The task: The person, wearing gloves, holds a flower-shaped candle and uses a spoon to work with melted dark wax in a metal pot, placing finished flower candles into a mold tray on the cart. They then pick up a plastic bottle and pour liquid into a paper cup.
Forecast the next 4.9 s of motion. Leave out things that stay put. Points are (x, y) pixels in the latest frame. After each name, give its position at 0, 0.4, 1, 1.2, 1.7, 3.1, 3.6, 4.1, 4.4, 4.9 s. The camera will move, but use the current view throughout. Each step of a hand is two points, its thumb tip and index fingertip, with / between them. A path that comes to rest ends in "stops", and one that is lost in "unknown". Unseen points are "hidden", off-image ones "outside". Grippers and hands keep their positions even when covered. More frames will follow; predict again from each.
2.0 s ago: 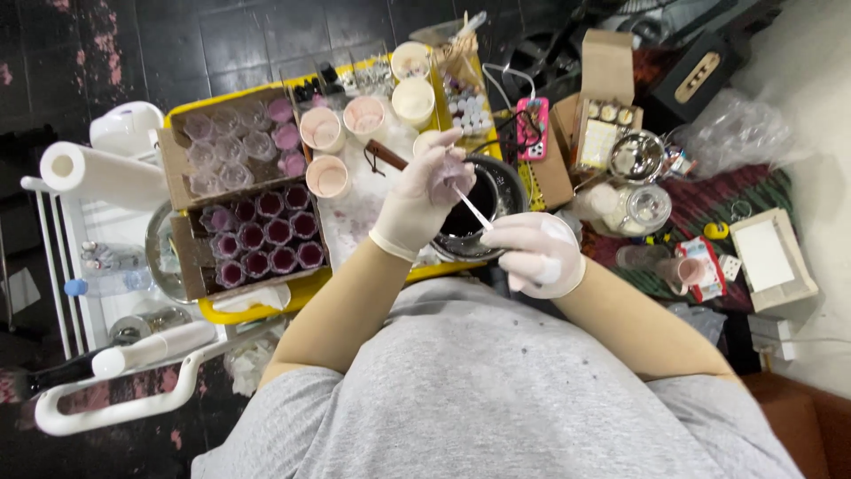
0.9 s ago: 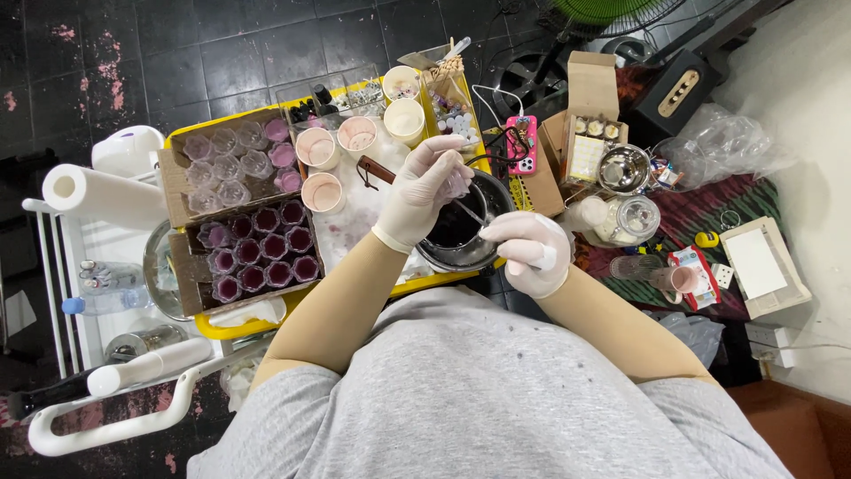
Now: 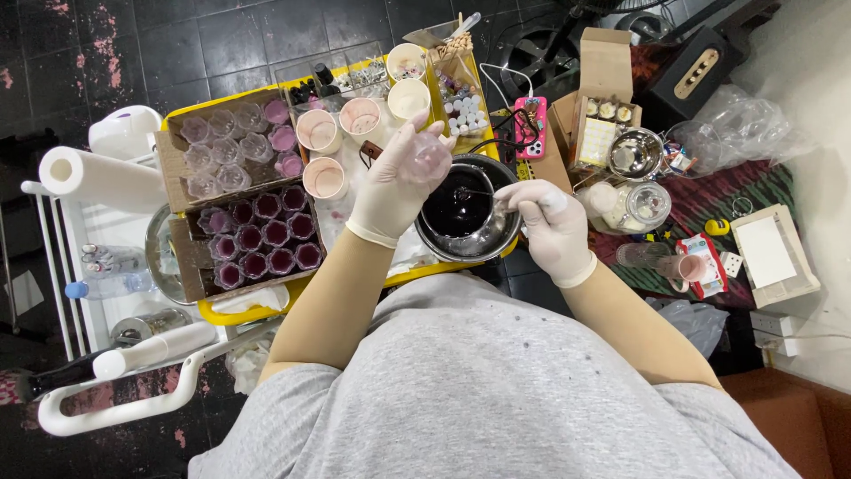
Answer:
translucent pale flower-shaped candle cup: (425, 158) (420, 162) (448, 173) (444, 171) (444, 174) (445, 172) (445, 176) (442, 172) (453, 167) (452, 160)
long metal spoon: (484, 194) (492, 197) (484, 194) (474, 199) (475, 211) (480, 203) (479, 189) (478, 196) (486, 190) (475, 201)
left hand: (404, 131)/(421, 112) (400, 129)/(416, 111) (431, 149)/(455, 124) (423, 133)/(453, 120) (435, 140)/(454, 127) (469, 182)/(459, 132) (439, 159)/(452, 129) (463, 187)/(453, 129) (435, 134)/(457, 126) (448, 134)/(460, 125)
right hand: (517, 203)/(511, 208) (527, 206)/(523, 208) (518, 230)/(519, 228) (496, 229)/(496, 227) (499, 244)/(500, 244) (509, 234)/(511, 229) (510, 224)/(510, 213) (510, 233)/(511, 222) (520, 226)/(520, 217) (512, 245)/(514, 236)

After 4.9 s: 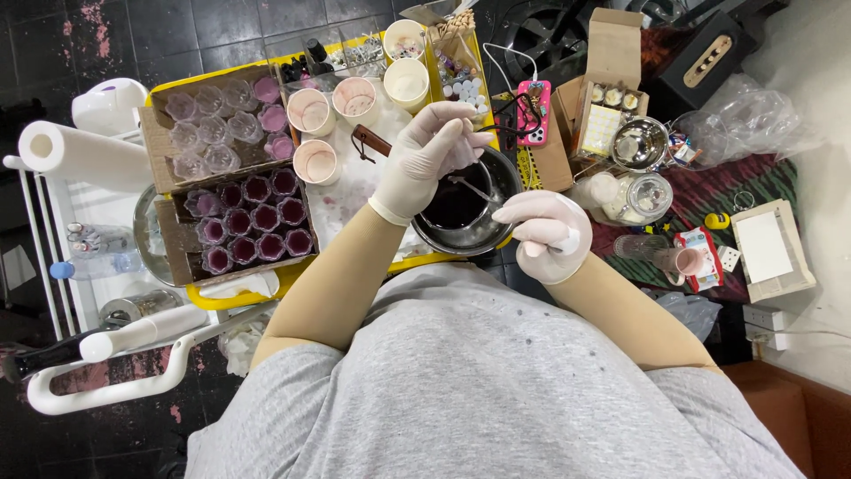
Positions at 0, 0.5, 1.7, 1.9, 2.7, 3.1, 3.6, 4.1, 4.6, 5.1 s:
translucent pale flower-shaped candle cup: (457, 150) (427, 143) (416, 143) (431, 147) (442, 166) stops
long metal spoon: (481, 194) (481, 190) (535, 173) (527, 175) (476, 198) (469, 199) (462, 204) (480, 189) (486, 180) (478, 184)
left hand: (454, 124)/(467, 115) (405, 116)/(427, 91) (391, 116)/(413, 94) (410, 119)/(429, 99) (435, 141)/(456, 107) (425, 140)/(452, 107) (411, 126)/(442, 116) (432, 133)/(445, 117) (431, 133)/(446, 116) (425, 129)/(449, 111)
right hand: (518, 241)/(521, 231) (502, 204)/(502, 207) (621, 167)/(598, 167) (637, 198)/(610, 181) (491, 241)/(494, 232) (484, 242)/(486, 233) (491, 247)/(492, 240) (516, 225)/(512, 214) (531, 216)/(522, 202) (512, 218)/(513, 209)

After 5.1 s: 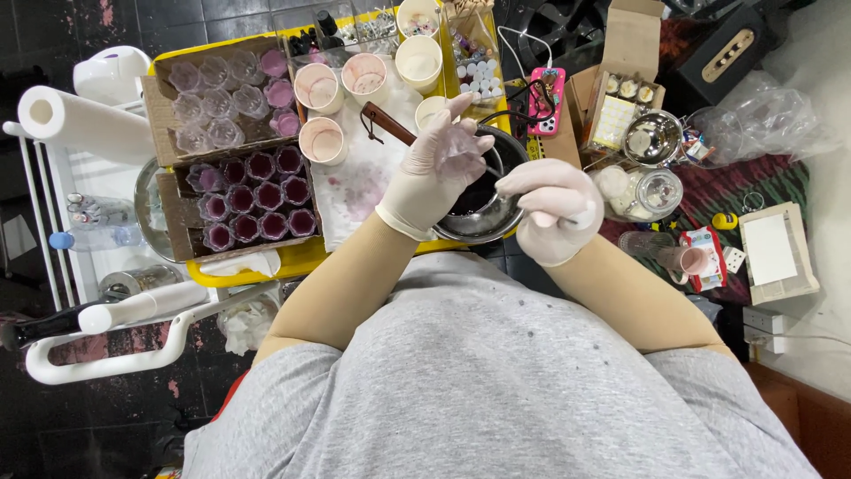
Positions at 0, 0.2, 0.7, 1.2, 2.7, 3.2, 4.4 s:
translucent pale flower-shaped candle cup: (459, 154) (455, 153) (456, 156) (453, 152) (455, 145) (438, 132) (422, 138)
long metal spoon: (495, 174) (490, 188) (485, 190) (492, 167) (483, 188) (493, 172) (494, 181)
left hand: (439, 116)/(465, 98) (436, 117)/(461, 103) (438, 119)/(465, 104) (433, 112)/(469, 104) (453, 116)/(464, 92) (412, 116)/(433, 82) (401, 102)/(425, 89)
right hand: (528, 211)/(528, 202) (528, 228)/(528, 217) (521, 233)/(521, 223) (524, 223)/(525, 211) (507, 241)/(514, 234) (502, 196)/(506, 193) (510, 205)/(513, 200)

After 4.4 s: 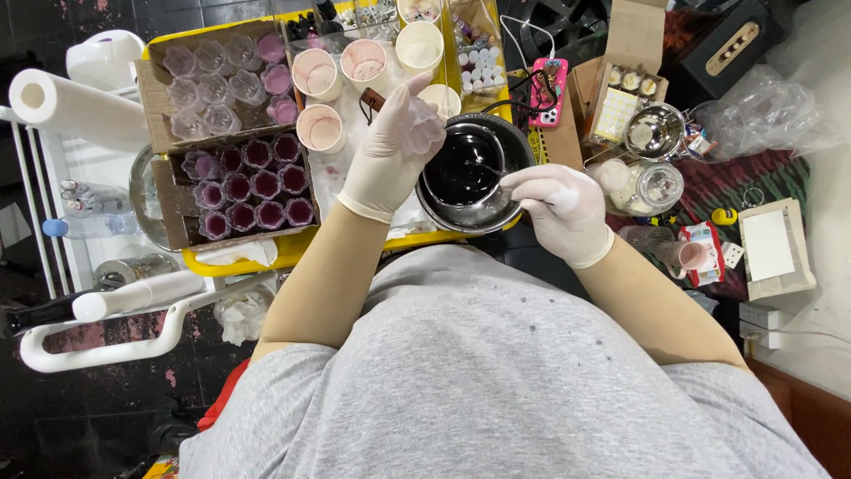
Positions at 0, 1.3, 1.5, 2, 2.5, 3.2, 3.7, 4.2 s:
translucent pale flower-shaped candle cup: (422, 129) (442, 144) (441, 146) (445, 139) (445, 135) (456, 133) (435, 127) (431, 133)
long metal spoon: (495, 173) (472, 169) (474, 177) (474, 176) (469, 185) (481, 185) (486, 171) (496, 175)
left hand: (401, 91)/(426, 78) (409, 97)/(460, 102) (413, 100)/(455, 101) (416, 105)/(455, 97) (417, 101)/(451, 93) (438, 96)/(467, 87) (412, 86)/(442, 81) (404, 94)/(442, 84)
right hand: (511, 198)/(514, 193) (491, 215)/(496, 203) (504, 212)/(503, 206) (486, 234)/(493, 220) (484, 266)/(497, 235) (499, 273)/(509, 242) (505, 181)/(507, 181) (508, 212)/(512, 205)

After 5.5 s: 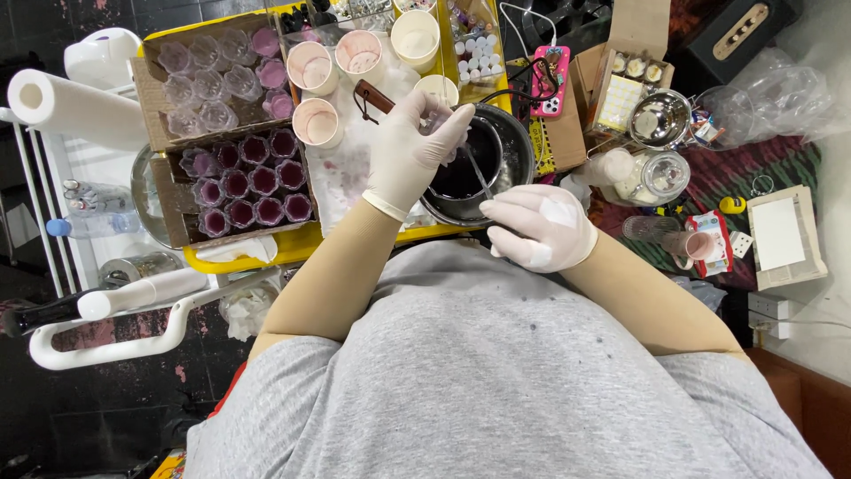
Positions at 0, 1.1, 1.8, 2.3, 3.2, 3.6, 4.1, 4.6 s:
translucent pale flower-shaped candle cup: (444, 133) (450, 138) (449, 137) (439, 132) (421, 130) (423, 131) (435, 136) (447, 145)
long metal spoon: (479, 176) (493, 161) (483, 173) (497, 156) (517, 159) (502, 178) (506, 183) (479, 179)
left hand: (468, 111)/(453, 121) (469, 118)/(459, 126) (469, 112)/(459, 123) (415, 95)/(447, 97) (393, 91)/(428, 92) (408, 97)/(434, 90) (422, 102)/(443, 103) (434, 105)/(460, 114)
right hand: (483, 242)/(493, 227) (507, 220)/(511, 215) (489, 233)/(497, 225) (524, 173)/(525, 173) (577, 171)/(572, 173) (524, 207)/(528, 202) (556, 235)/(561, 225) (519, 227)/(521, 221)

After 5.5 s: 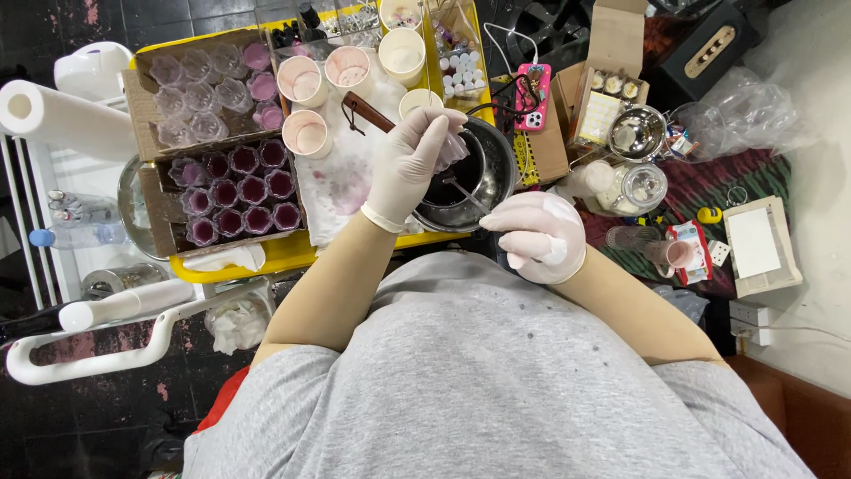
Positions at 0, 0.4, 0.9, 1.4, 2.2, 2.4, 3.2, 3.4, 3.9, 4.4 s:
translucent pale flower-shaped candle cup: (448, 148) (450, 150) (411, 141) (271, 159) (250, 112) (258, 113) stops
long metal spoon: (469, 197) (469, 192) (479, 178) (506, 166) (503, 162) (502, 161) (504, 158) (512, 160) stops
pink flower-shaped candle cup: (257, 56) (257, 56) (257, 56) (257, 56) (257, 56) (257, 56) (257, 56) (257, 56) (269, 42) (295, 121)
left hand: (442, 121)/(459, 120) (448, 125)/(461, 125) (389, 102)/(418, 109) (295, 197)/(282, 133) (281, 131)/(256, 108) (291, 131)/(259, 108) (307, 83)/(280, 50) (314, 72)/(285, 47) (309, 72)/(282, 43) (365, 161)/(342, 138)
right hand: (503, 244)/(506, 240) (499, 245)/(504, 235) (508, 215)/(505, 212) (548, 197)/(537, 193) (543, 196)/(535, 191) (542, 196)/(533, 190) (548, 194)/(539, 188) (558, 201)/(549, 195) (567, 205)/(559, 197) (566, 203)/(557, 195)

